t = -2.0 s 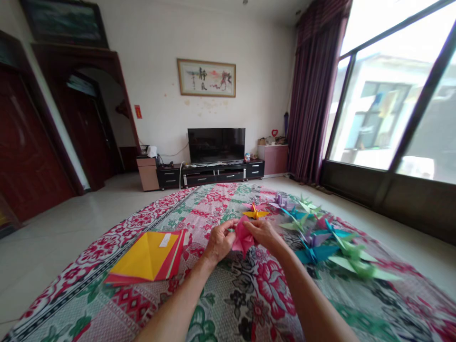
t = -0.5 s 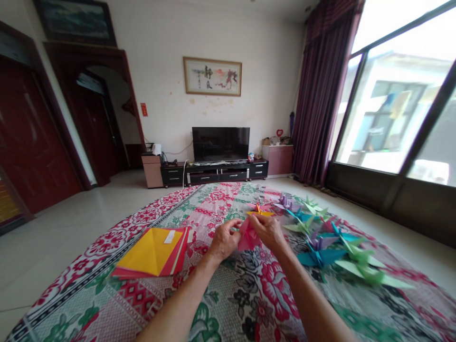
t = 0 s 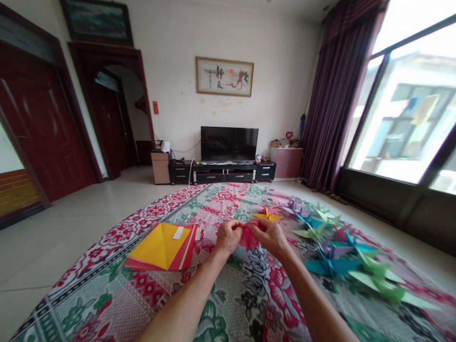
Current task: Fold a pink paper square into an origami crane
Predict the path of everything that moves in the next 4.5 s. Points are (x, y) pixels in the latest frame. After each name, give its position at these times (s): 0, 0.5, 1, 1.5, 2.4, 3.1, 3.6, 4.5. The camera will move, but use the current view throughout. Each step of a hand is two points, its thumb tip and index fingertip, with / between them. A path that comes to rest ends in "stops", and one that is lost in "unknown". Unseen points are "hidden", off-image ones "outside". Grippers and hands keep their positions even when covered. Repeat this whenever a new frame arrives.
pink folded origami paper: (249, 237) (248, 237) (241, 236) (244, 229) (250, 235) (251, 237) (247, 235) (245, 223)
left hand: (244, 226)/(248, 224) (240, 226)/(244, 225) (234, 223)/(240, 221) (238, 223)/(242, 218) (245, 224)/(249, 223) (246, 227)/(249, 226) (240, 227)/(246, 222) (240, 223)/(240, 219)
right hand: (251, 224)/(250, 231) (248, 227)/(244, 226) (247, 232)/(240, 226) (245, 230)/(243, 223) (252, 223)/(250, 221) (253, 221)/(253, 230) (250, 223)/(247, 229) (248, 230)/(253, 207)

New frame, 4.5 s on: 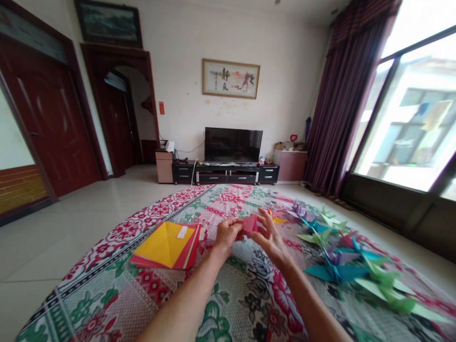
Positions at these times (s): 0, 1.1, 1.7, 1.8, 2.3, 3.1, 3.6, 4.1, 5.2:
left hand: (244, 225)/(245, 221) (250, 232)/(249, 229) (251, 230)/(251, 232) (251, 231)/(251, 232) (247, 229)/(247, 216) (254, 234)/(239, 211) (257, 239)/(245, 214) (247, 234)/(243, 209) (241, 236)/(254, 218)
right hand: (253, 233)/(258, 210) (265, 221)/(258, 216) (257, 226)/(254, 224) (257, 226)/(253, 224) (258, 227)/(252, 224) (255, 227)/(248, 223) (270, 221)/(263, 223) (259, 227)/(254, 224) (259, 228)/(257, 224)

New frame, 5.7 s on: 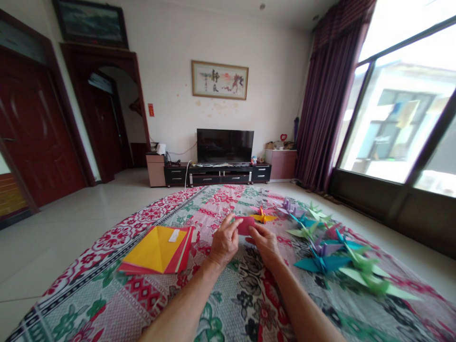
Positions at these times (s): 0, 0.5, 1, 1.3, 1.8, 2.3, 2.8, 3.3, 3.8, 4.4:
left hand: (235, 229)/(242, 219) (237, 229)/(242, 226) (238, 231)/(244, 226) (238, 231)/(246, 226) (237, 224)/(238, 223) (237, 228)/(237, 225) (236, 229)/(239, 230) (241, 231)/(241, 231) (239, 229)/(241, 232) (234, 221)/(237, 231)

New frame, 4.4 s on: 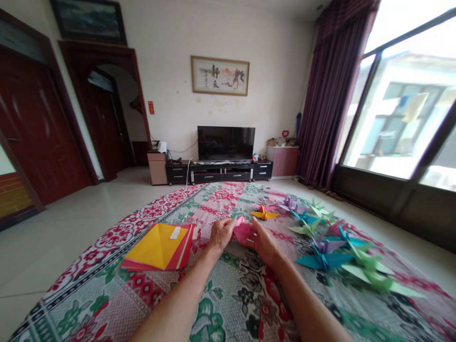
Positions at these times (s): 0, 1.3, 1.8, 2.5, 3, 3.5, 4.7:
left hand: (235, 218)/(238, 228) (231, 231)/(237, 232) (233, 230)/(237, 231) (235, 225)/(239, 228) (231, 230)/(239, 228) (236, 227)/(237, 221) (234, 227)/(237, 226)
right hand: (252, 220)/(244, 225) (246, 232)/(243, 230) (246, 229)/(243, 228) (246, 221)/(240, 225) (242, 228)/(239, 226) stops

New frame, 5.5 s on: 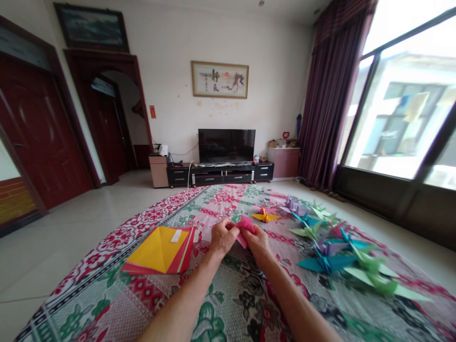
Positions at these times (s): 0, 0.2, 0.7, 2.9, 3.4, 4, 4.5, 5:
pink folded origami paper: (244, 229) (245, 229) (247, 229) (242, 229) (243, 231) (245, 232) (241, 237) (240, 238)

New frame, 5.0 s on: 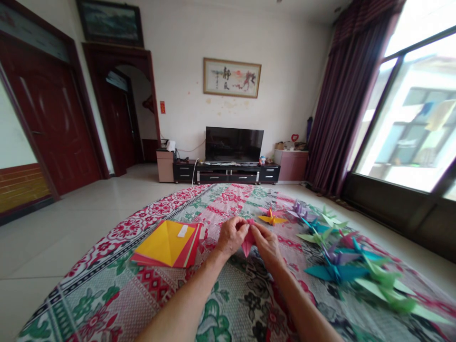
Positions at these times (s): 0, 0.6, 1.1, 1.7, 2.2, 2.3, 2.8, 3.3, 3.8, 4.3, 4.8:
pink folded origami paper: (247, 238) (247, 240) (248, 241) (251, 239) (253, 240) (254, 235) (256, 232) (257, 233) (262, 231) (265, 237) (265, 235)
left hand: (247, 225)/(249, 226) (246, 226)/(250, 224) (245, 225)/(252, 222) (250, 229)/(253, 222) (249, 228)/(253, 226) (247, 227)/(251, 226) (256, 231)/(254, 227) (253, 231)/(252, 228) (257, 237)/(263, 235) (263, 242)/(272, 238) (263, 243)/(271, 244)
right hand: (250, 226)/(246, 222) (249, 227)/(245, 222) (250, 226)/(246, 223) (252, 225)/(248, 224) (256, 224)/(252, 222) (259, 222)/(256, 220) (262, 219)/(259, 218) (264, 220)/(260, 220) (269, 222)/(264, 225) stops

